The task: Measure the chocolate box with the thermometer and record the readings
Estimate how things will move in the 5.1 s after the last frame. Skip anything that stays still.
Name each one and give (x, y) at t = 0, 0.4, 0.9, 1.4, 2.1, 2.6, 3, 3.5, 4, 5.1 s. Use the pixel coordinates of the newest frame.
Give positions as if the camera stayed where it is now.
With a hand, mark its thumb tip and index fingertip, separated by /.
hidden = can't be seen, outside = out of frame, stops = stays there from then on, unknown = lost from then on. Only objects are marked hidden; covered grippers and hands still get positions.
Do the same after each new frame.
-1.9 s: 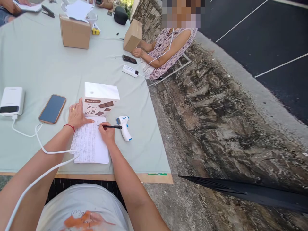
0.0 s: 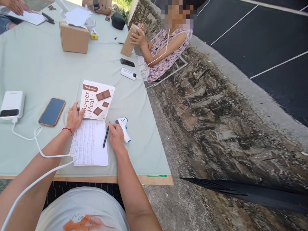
white and blue infrared thermometer: (124, 128) (121, 124) (99, 121) (99, 121) (111, 121) (122, 122) (120, 125) (121, 129) stops
black pen: (106, 135) (106, 135) (106, 135) (106, 135) (106, 135) (106, 135) (106, 135) (101, 132) (111, 131) (109, 132)
left hand: (83, 109)/(78, 102) (83, 109)/(82, 105) (83, 108)/(82, 105) (83, 108)/(83, 105) (83, 108)/(81, 104) (85, 109)/(81, 104) (89, 116)/(84, 106) (92, 124)/(84, 104) stops
right hand: (114, 131)/(107, 124) (117, 127)/(120, 127) (96, 121)/(94, 125) (94, 121)/(94, 125) (105, 123)/(104, 126) (116, 123)/(115, 128) (117, 130)/(119, 125) (108, 134)/(105, 133) (99, 129)/(100, 129) (100, 129)/(100, 130)

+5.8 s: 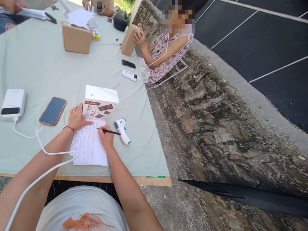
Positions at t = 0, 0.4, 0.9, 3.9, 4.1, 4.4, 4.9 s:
white and brown chocolate box: (100, 103) (100, 103) (100, 103) (94, 98) stops
white and blue infrared thermometer: (121, 130) (121, 130) (121, 130) (99, 120) (103, 122) (110, 124) (117, 119)
left hand: (92, 124)/(85, 104) (92, 124)/(85, 104) (92, 123)/(85, 104) (83, 107)/(82, 104) (83, 105)/(83, 104) (83, 105)/(82, 103) (88, 110)/(83, 103)
right hand: (100, 129)/(100, 130) (100, 129)/(101, 129) (101, 129)/(101, 130) (96, 121)/(95, 125) unknown

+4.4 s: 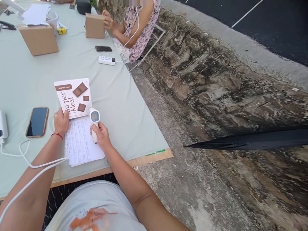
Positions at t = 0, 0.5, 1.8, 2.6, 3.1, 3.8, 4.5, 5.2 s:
white and brown chocolate box: (74, 98) (75, 98) (83, 101) stops
white and blue infrared thermometer: (95, 121) (104, 112) (112, 121) stops
black pen: (98, 122) (98, 122) hidden (98, 129) (97, 130) (96, 130) (93, 131) (90, 133)
left hand: (67, 110)/(67, 108) (74, 113)/(68, 108) (84, 125)/(68, 105) stops
right hand: (91, 123)/(92, 127) (100, 119)/(105, 115) unknown

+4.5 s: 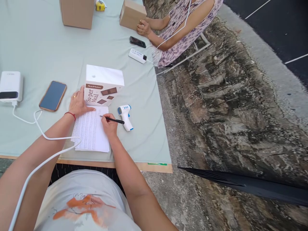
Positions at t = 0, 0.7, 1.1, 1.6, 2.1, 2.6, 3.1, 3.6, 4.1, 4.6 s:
white and brown chocolate box: (103, 86) (103, 86) (103, 85) (101, 84) (100, 86) (99, 85) (99, 86) (100, 85) (98, 84) (97, 82)
white and blue infrared thermometer: (125, 116) (125, 116) (125, 116) (125, 116) (124, 111) (105, 108) (105, 109) (105, 109) (111, 109) (122, 108)
black pen: (113, 119) (113, 119) (115, 121) (104, 122) (103, 124) stops
left hand: (94, 111)/(86, 87) (94, 111)/(86, 88) (92, 101)/(87, 88) (88, 94)/(82, 86) (89, 96)/(85, 91) stops
right hand: (103, 117)/(103, 118) (103, 117)/(104, 118) (106, 116)/(105, 117) (111, 119)/(105, 112) (121, 115)/(122, 113) (102, 112)/(101, 117) (101, 112)/(101, 117) (101, 112)/(101, 118) (107, 113)/(106, 116) (118, 110)/(114, 116)

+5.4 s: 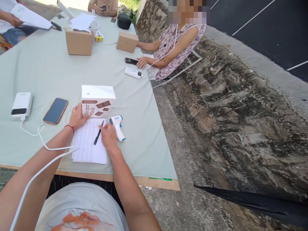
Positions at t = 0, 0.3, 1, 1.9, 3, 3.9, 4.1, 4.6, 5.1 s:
black pen: (99, 133) (98, 126) (107, 132) (105, 131) (107, 132) (107, 132) (107, 132) (106, 134) (100, 135)
left hand: (90, 115)/(86, 104) (93, 121)/(86, 103) (94, 123)/(87, 103) (94, 123)/(87, 103) (94, 123)/(87, 103) (94, 123)/(87, 103) (94, 123)/(87, 103) (92, 116)/(86, 104) (86, 108)/(81, 100)
right hand: (104, 130)/(98, 126) (104, 130)/(103, 131) (101, 129)/(102, 130) (101, 129)/(101, 131) (102, 129)/(102, 130) (102, 129)/(103, 130) (103, 129)/(103, 130) (104, 128)/(103, 129) (103, 129)/(98, 126)

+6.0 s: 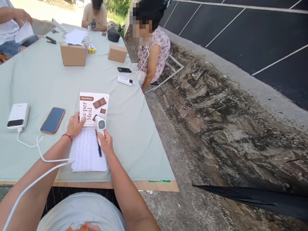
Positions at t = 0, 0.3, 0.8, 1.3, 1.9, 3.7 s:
white and blue infrared thermometer: (101, 126) (100, 127) (100, 128) (100, 129) (112, 128) (116, 134)
black pen: (98, 144) (98, 144) (98, 144) (98, 144) (98, 144) (106, 144)
left hand: (85, 117)/(83, 112) (86, 118)/(83, 112) (87, 118)/(83, 113) (89, 120)/(83, 113) (85, 118)/(81, 112) (92, 131)/(81, 109)
right hand: (98, 132)/(98, 136) (96, 132)/(97, 136) (96, 133)/(97, 137) (96, 134)/(97, 137) (108, 132)/(107, 133) (105, 135)/(102, 133)

